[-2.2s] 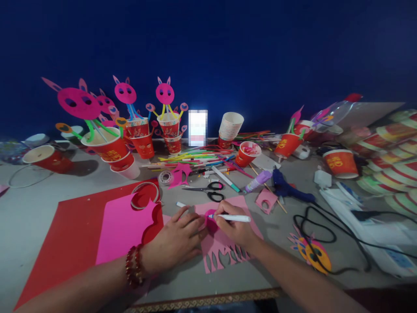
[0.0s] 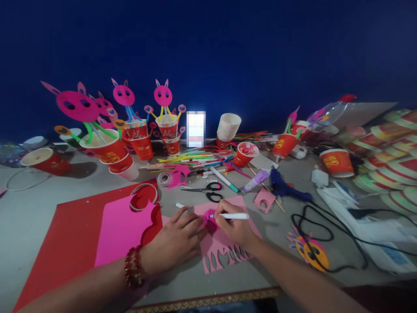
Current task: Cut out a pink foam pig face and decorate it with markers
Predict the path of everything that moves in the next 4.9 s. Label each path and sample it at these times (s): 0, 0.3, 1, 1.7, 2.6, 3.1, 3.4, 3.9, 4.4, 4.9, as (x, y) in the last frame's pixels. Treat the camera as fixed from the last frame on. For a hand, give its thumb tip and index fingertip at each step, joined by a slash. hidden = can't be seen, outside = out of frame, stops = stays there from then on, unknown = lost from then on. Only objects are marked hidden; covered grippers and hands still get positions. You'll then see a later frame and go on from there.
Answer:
white marker with blue tip: (230, 216) (230, 216) (238, 214) stops
right hand: (217, 214)/(220, 220) (216, 213)/(219, 220) (222, 211)/(225, 218) (226, 213)/(228, 219) (223, 214)/(227, 220) (224, 216)/(228, 221) (225, 216)/(228, 222) (226, 215)/(230, 221) (226, 213)/(228, 218) (224, 213)/(227, 218)

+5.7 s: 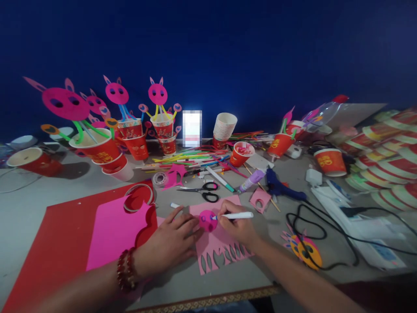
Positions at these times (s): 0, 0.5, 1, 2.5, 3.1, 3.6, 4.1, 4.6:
white marker with blue tip: (234, 216) (235, 215) (235, 215) (234, 216) (232, 216) (226, 217) stops
right hand: (219, 215)/(224, 221) (220, 214)/(224, 219) (221, 213)/(225, 220) (221, 215)/(224, 220) (216, 214)/(219, 218) (212, 216)/(215, 221) stops

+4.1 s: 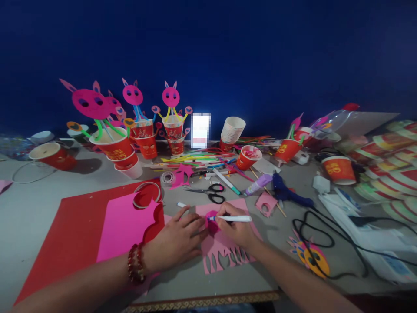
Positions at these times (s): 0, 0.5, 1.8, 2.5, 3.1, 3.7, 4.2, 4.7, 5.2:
white marker with blue tip: (232, 218) (232, 219) (232, 219) (232, 219) (232, 218) (241, 211) (241, 214) stops
right hand: (218, 217)/(221, 222) (219, 218)/(222, 223) (219, 216)/(222, 222) (219, 216)/(221, 222) (220, 216)/(222, 221) (225, 208)/(228, 214) (226, 211)/(228, 217) stops

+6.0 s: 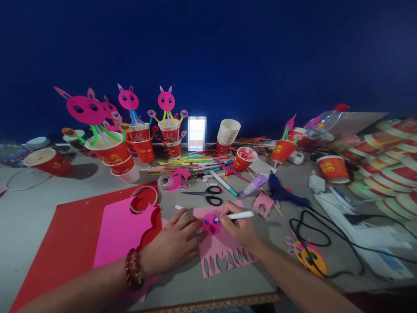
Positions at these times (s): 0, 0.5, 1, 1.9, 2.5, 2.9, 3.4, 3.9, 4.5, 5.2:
white marker with blue tip: (235, 216) (236, 216) (238, 215) (237, 215) (237, 215) (238, 215) (240, 211) (235, 224) (229, 229) (237, 232)
small white marker cap: (179, 207) (179, 207) (179, 207) (179, 207) (179, 207) (179, 207) (180, 210) (182, 214) (195, 219) (211, 231)
left hand: (202, 253)/(208, 234) (202, 252)/(208, 233) (201, 252)/(208, 234) (202, 252)/(208, 234) (201, 252)/(208, 234) (201, 252)/(208, 234) (188, 225)/(198, 217) (184, 217)/(189, 206) (192, 219)/(197, 217) (213, 231)/(210, 233)
right hand: (221, 215)/(225, 222) (222, 214)/(225, 220) (224, 213)/(227, 220) (223, 213)/(228, 220) (224, 213)/(228, 220) (224, 213)/(229, 221) (226, 208)/(228, 214) (223, 221)/(220, 218) (221, 230)/(219, 230) (231, 235)/(224, 240)

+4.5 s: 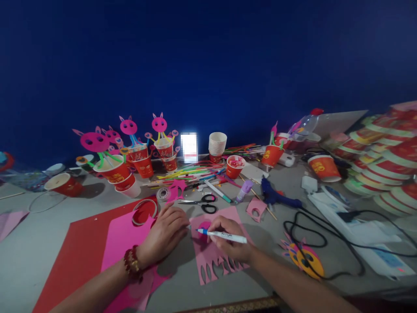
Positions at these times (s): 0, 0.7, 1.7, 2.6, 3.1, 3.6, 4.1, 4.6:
white marker with blue tip: (222, 235) (229, 237) (194, 196) stops
small white marker cap: (189, 227) (203, 236) hidden hidden hidden hidden hidden hidden
left hand: (186, 227)/(191, 225) (204, 236)/(204, 239) (181, 199)/(180, 198) (200, 258)/(206, 249) (212, 282)/(216, 259) (184, 210)/(188, 210) (193, 187)/(192, 186) (181, 187)/(181, 185)
right hand: (212, 235)/(210, 235) (219, 239)/(213, 243) (245, 201)/(237, 189) (224, 209)/(225, 214) (215, 213)/(216, 219) (214, 216)/(214, 222) (216, 217)/(214, 221) (213, 216)/(213, 219)

